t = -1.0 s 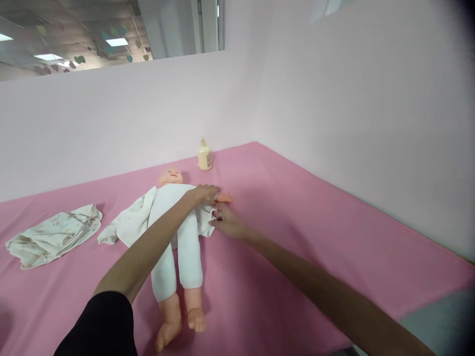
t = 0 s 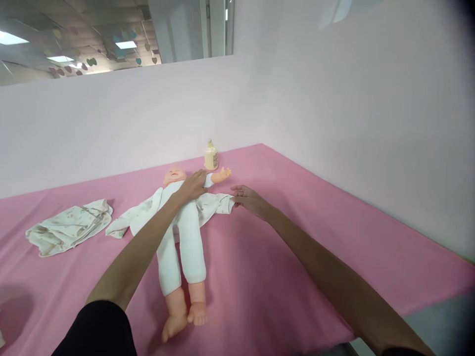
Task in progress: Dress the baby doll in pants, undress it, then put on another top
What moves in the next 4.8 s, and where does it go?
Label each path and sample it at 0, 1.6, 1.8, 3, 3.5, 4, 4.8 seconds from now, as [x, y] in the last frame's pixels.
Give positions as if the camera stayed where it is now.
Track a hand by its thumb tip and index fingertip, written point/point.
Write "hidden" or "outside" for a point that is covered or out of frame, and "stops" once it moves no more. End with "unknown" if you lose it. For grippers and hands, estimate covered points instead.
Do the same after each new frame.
white patterned button-up baby top: [206, 208] hidden [210, 211] hidden hidden hidden [216, 207]
left hand: [205, 188]/[209, 180] [217, 196]/[216, 185] [214, 196]/[214, 186] [225, 191]/[217, 187] [221, 189]/[224, 178] [230, 186]/[223, 182] [226, 195]/[221, 187]

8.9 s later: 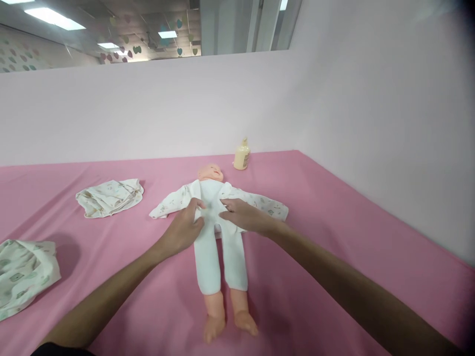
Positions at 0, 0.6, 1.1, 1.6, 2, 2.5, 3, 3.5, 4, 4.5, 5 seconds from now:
white patterned button-up baby top: [226, 210] [221, 209] stops
left hand: [203, 219]/[206, 212] [197, 184]/[189, 189] [210, 171]/[208, 176] [214, 187]/[207, 183] [214, 200]/[216, 187] [211, 197]/[209, 187] [209, 192]/[208, 193] [209, 189]/[211, 186] [212, 184]/[214, 184] stops

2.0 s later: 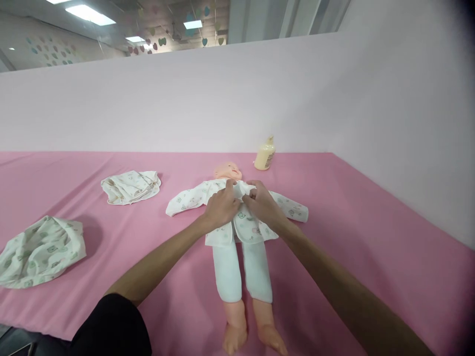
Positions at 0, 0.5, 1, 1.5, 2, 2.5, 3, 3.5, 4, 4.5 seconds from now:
left hand: [234, 199]/[236, 185] [231, 195]/[228, 184] [229, 190]/[227, 192] [228, 187]/[231, 184] [232, 182]/[233, 182] [231, 180]/[234, 184] [231, 180]/[234, 184] [234, 182]/[234, 185] [232, 178]/[231, 185] [232, 179]/[233, 184]
right hand: [244, 197]/[245, 184] [237, 193]/[239, 180] [236, 184]/[238, 186] [231, 183]/[237, 187] [235, 184]/[237, 184] stops

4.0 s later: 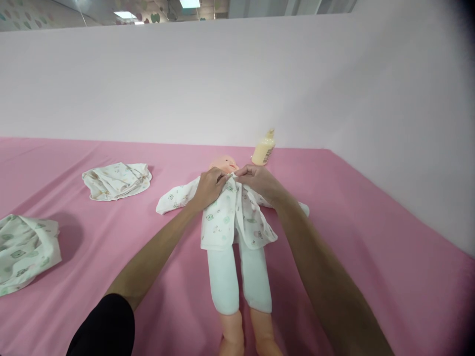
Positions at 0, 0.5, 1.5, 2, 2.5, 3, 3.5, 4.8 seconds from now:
right hand: [236, 180]/[236, 179] [233, 177]/[237, 180] [230, 182]/[234, 180] [230, 181]/[230, 177] [235, 179]/[230, 176] [231, 181]/[233, 189] [236, 178]/[226, 182] [228, 174]/[230, 175]

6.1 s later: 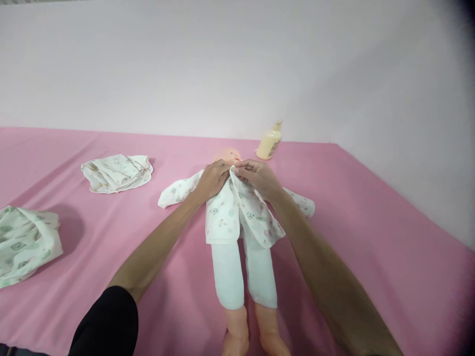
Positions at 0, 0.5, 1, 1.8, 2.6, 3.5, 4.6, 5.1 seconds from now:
right hand: [233, 169]/[234, 169] [234, 168]/[232, 168] [234, 169]/[232, 170] [235, 169]/[232, 171] [236, 169]/[236, 168] [240, 178]/[240, 176] [235, 176]/[229, 171] [236, 170]/[239, 166]

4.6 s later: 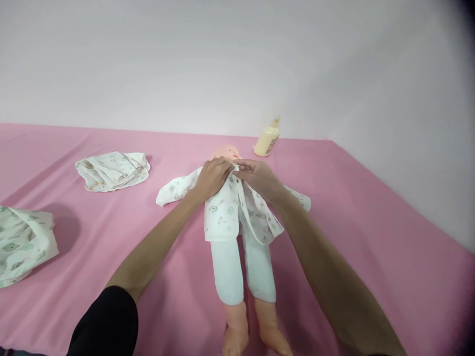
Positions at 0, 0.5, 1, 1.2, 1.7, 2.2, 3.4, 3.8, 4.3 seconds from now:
right hand: [234, 173]/[228, 168] [235, 167]/[237, 163] [231, 166]/[236, 167] [233, 171]/[235, 168] [234, 172]/[233, 166] [236, 165]/[237, 170] stops

